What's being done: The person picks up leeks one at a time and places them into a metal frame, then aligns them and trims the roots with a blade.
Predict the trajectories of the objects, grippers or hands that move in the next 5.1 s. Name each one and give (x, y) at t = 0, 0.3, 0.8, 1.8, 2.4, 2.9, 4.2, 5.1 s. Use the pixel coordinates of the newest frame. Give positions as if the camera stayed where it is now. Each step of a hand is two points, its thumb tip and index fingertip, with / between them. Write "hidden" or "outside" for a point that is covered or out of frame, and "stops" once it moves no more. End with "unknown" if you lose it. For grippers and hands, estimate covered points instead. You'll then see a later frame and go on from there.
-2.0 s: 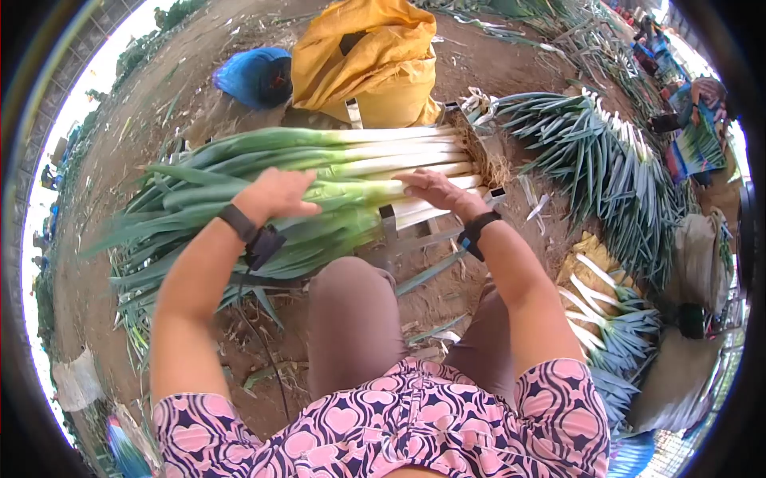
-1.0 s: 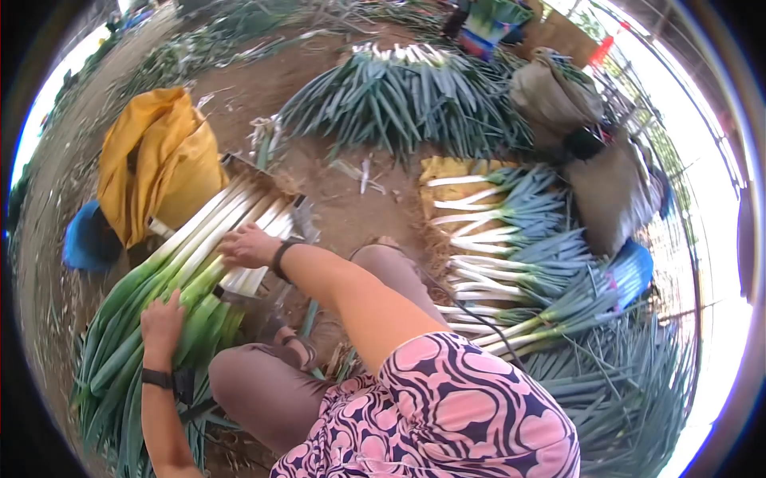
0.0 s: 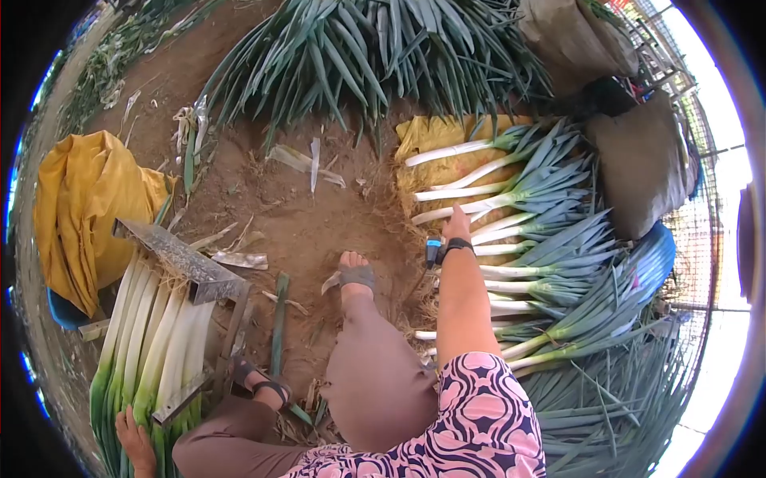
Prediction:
leek with straight white stalk: (505, 200) (530, 201) hidden (122, 405) (133, 393) (136, 379) hidden hidden
right hand: (458, 204)/(459, 208) (486, 194)/(480, 196) unknown

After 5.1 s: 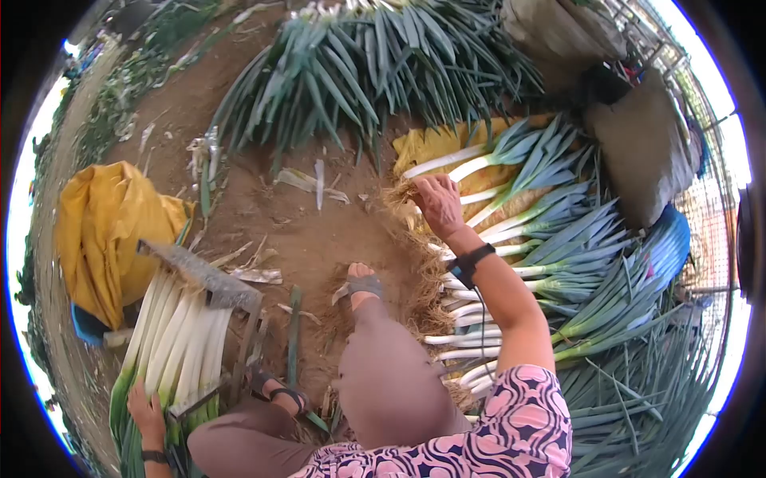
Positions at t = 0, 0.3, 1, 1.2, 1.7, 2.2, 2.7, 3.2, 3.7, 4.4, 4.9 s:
leek with curved white stalk: (491, 159) (458, 209) hidden hidden (120, 396) (132, 390) (135, 392) (137, 392) (128, 389) (136, 386) (144, 374)
left hand: (153, 398)/(139, 378) (122, 411)/(101, 398) unknown
right hand: (419, 193)/(416, 182) outside unknown

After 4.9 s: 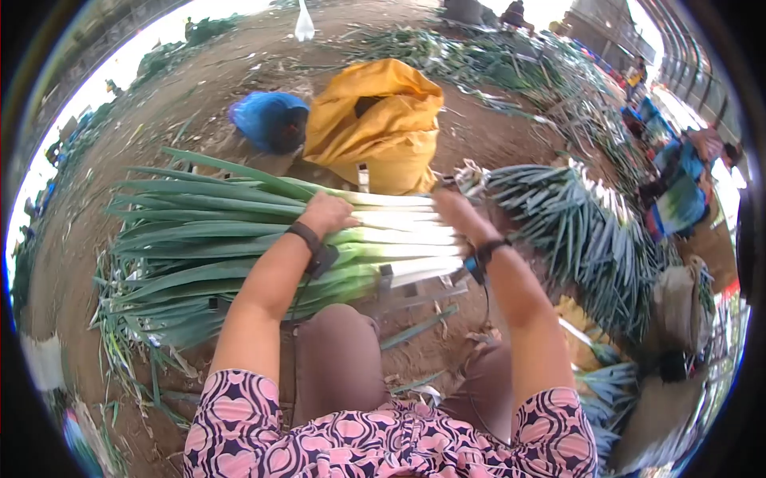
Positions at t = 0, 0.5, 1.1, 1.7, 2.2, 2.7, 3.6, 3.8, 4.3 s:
leek with long green leaves: hidden hidden hidden hidden (578, 377) (585, 369) (634, 211) (549, 128) (333, 207)
left hand: (358, 224)/(343, 217) (359, 223)/(342, 218) (344, 223)/(332, 215) (329, 217)/(322, 211) (320, 215)/(314, 205) (317, 213)/(311, 203) (348, 222)/(334, 215) stops
right hand: (432, 204)/(432, 195) (432, 230)/(437, 220) (433, 234)/(442, 229) (589, 298)/(585, 303) (545, 369)/(544, 372) (566, 362)/(563, 362) (619, 261)/(606, 253) (539, 227)/(530, 209) (406, 213)/(404, 197)

